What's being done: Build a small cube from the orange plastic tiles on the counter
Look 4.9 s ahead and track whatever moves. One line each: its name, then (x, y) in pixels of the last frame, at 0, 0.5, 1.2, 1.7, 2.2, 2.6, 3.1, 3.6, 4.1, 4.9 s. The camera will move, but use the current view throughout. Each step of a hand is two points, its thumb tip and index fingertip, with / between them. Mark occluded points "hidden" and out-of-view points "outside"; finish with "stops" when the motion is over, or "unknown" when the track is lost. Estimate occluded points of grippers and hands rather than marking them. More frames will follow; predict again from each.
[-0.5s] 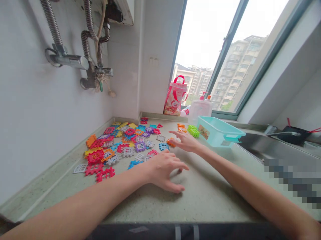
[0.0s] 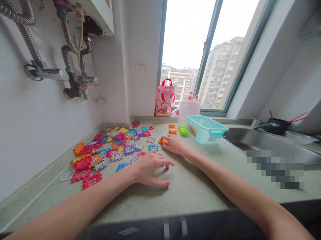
orange tile with white center: (163, 141) (174, 137) (175, 136) (174, 130) (174, 133) (173, 136) (176, 136) stops
left hand: (169, 187)/(175, 168) (170, 184)/(176, 167) (173, 127)/(171, 127) unknown
right hand: (164, 144)/(162, 140) (173, 141)/(175, 134) (179, 138)/(175, 135) (178, 136)/(175, 136) unknown

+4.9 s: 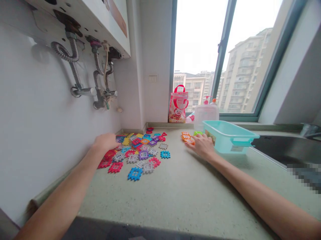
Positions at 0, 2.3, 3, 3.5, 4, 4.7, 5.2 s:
orange plastic tile: hidden hidden (130, 140) (189, 142) (199, 152) (197, 155) (193, 155)
right hand: (187, 142)/(192, 139) (170, 162)/(159, 157) (169, 156)/(164, 143) (188, 137)/(184, 134) (196, 156)/(195, 155) stops

